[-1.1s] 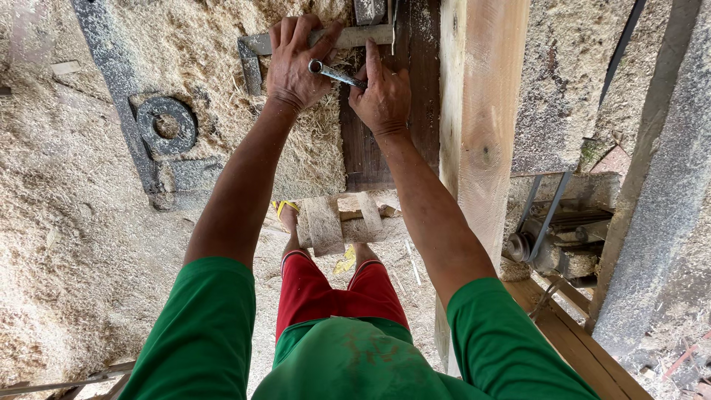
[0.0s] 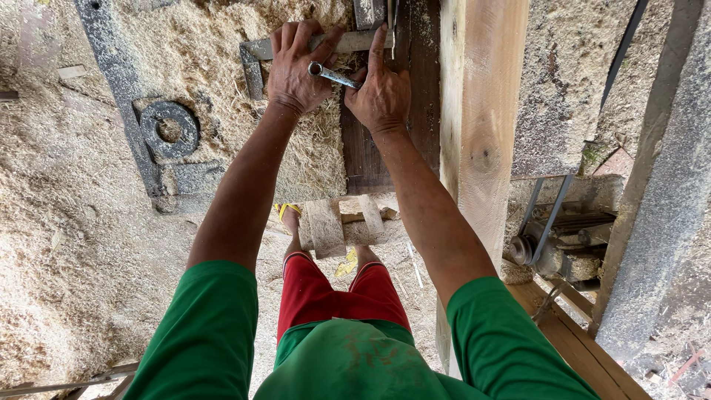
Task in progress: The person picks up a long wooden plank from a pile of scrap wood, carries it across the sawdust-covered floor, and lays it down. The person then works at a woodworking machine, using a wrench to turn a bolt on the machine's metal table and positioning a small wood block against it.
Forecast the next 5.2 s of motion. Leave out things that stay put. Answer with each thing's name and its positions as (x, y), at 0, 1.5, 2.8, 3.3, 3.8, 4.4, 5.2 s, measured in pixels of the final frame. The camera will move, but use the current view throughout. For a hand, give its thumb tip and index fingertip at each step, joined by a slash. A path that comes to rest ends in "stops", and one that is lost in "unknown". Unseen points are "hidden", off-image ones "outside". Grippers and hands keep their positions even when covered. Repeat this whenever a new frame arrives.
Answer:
right hand: (358, 80)/(386, 31) (357, 83)/(383, 35) (358, 85)/(367, 39) (358, 86)/(366, 40) (359, 84)/(374, 39) (360, 80)/(380, 39) (348, 89)/(381, 37)

